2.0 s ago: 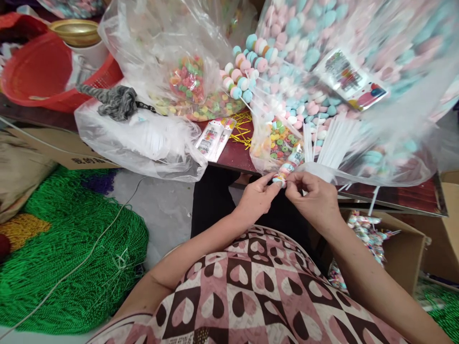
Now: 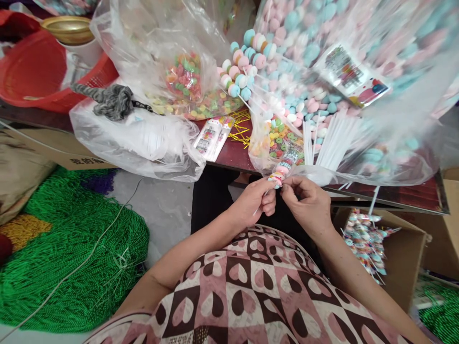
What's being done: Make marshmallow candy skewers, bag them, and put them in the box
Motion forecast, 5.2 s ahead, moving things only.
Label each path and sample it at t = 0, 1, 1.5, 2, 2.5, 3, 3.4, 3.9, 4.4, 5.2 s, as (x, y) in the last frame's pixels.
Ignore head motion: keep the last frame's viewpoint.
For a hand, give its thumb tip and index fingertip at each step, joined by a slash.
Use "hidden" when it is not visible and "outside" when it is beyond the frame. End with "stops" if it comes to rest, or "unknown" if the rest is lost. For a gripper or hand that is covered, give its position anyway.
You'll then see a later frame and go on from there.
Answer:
marshmallow candy skewer: (276, 180) (277, 178) (276, 178) (271, 170) (282, 175) (302, 180) (267, 173) (261, 177) (261, 173) (265, 174)
clear printed candy wrapper: (285, 165) (282, 165) (282, 164) (278, 155) (290, 150) (317, 177) (251, 149) (241, 161) (246, 158) (249, 155)
left hand: (279, 180)/(273, 191) (283, 178)/(281, 182) (282, 178)/(282, 178) (277, 172)/(275, 170) (282, 181)/(285, 168) (303, 187)/(300, 149) (266, 147)/(264, 145) (221, 133)/(231, 131) (244, 137)/(250, 138) (257, 142)/(262, 141)
right hand: (285, 186)/(281, 184) (286, 181)/(281, 176) (286, 182)/(282, 183) (277, 197)/(272, 200) (280, 183)/(273, 183) (282, 196)/(278, 201) (277, 194)/(269, 184) (285, 200)/(275, 195) (286, 192)/(274, 197) (280, 193)/(272, 188)

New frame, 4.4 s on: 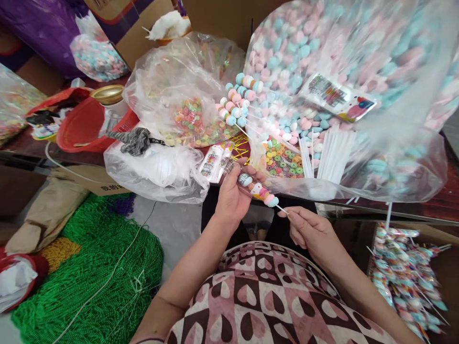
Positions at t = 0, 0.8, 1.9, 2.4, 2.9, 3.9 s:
marshmallow candy skewer: (261, 193) (264, 194) (273, 187) (277, 190) (278, 191) (281, 193)
clear printed candy wrapper: (245, 180) (247, 178) (271, 168) (277, 173) (285, 175) (289, 182)
left hand: (241, 162)/(247, 162) (252, 166)/(258, 164) (281, 195)/(281, 197) (283, 198)/(283, 201) (285, 200)/(282, 206) (283, 199)/(288, 194)
right hand: (286, 211)/(278, 216) (282, 211)/(274, 206) (291, 196)/(284, 193) (287, 196)/(281, 193) unknown

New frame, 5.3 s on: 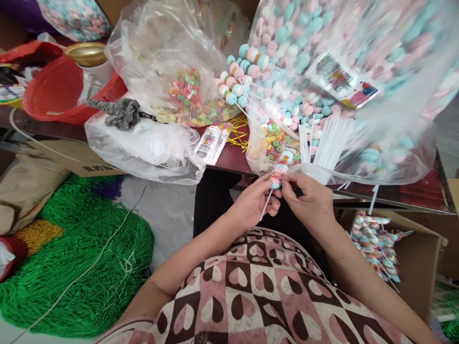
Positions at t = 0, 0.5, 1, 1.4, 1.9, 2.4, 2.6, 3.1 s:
left hand: (278, 179)/(282, 180) (281, 184)/(279, 186) (277, 180)/(280, 176) (278, 187)/(283, 175) (280, 184)/(279, 171) (276, 185)/(281, 184) (276, 182)/(277, 190) (281, 182)/(279, 181)
right hand: (286, 180)/(280, 181) (288, 187)/(281, 191) (282, 184)/(277, 181) (282, 181)/(278, 179) (284, 180)/(281, 182) (286, 186)/(282, 188) (287, 186)/(283, 186) (282, 184)/(278, 181)

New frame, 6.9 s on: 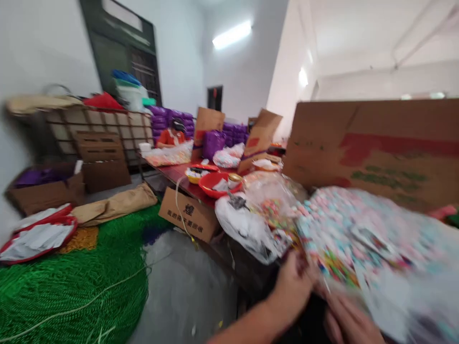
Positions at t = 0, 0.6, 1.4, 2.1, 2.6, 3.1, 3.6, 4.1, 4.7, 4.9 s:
marshmallow candy skewer: (313, 266) (340, 259) (348, 260) (345, 260) (344, 258) (328, 251) (329, 250) (329, 253) (336, 266) (334, 269)
clear printed candy wrapper: (311, 258) (337, 251) (347, 251) (343, 252) (341, 252) (324, 245) (327, 241) (328, 246) (339, 261) (337, 264)
left hand: (319, 265)/(313, 256) (336, 270)/(336, 267) (345, 273)/(344, 267) (337, 271)/(336, 271) (337, 270)/(335, 268) (333, 273)/(331, 279) (333, 259)/(327, 248) (334, 257)/(333, 256) (344, 270)/(338, 261) (341, 273)/(337, 263)

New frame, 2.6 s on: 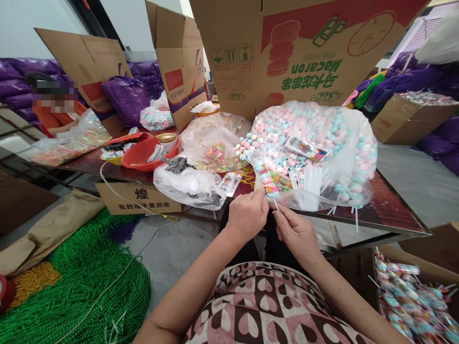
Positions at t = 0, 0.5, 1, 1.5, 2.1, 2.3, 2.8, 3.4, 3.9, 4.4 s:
marshmallow candy skewer: (268, 183) (255, 183) (254, 183) (254, 187) (267, 191) (267, 193) (265, 190) (266, 192) (268, 189) (267, 187)
clear printed candy wrapper: (266, 179) (252, 180) (250, 177) (253, 180) (269, 186) stops
left hand: (263, 197)/(264, 194) (260, 201)/(260, 206) (254, 192)/(253, 182) (256, 189)/(260, 186) (271, 193)/(270, 185) (270, 195)/(271, 186) (265, 195)/(263, 188) (267, 200)/(266, 189) (267, 195)/(267, 190) (263, 189)/(268, 202)
right hand: (275, 212)/(266, 203) (272, 209)/(263, 203) (270, 209)/(262, 202) (276, 198)/(268, 192) (274, 194)/(268, 194) (274, 194)/(269, 195) (271, 197)/(268, 199) (273, 194)/(269, 195) (274, 196)/(271, 197) (273, 198)/(269, 199)

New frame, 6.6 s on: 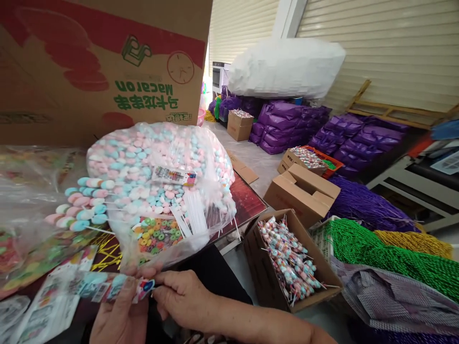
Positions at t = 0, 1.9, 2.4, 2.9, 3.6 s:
marshmallow candy skewer: (122, 288) (127, 288) (127, 290) (127, 292) (133, 287)
clear printed candy wrapper: (108, 287) (124, 282) (124, 282) (124, 282) (132, 276)

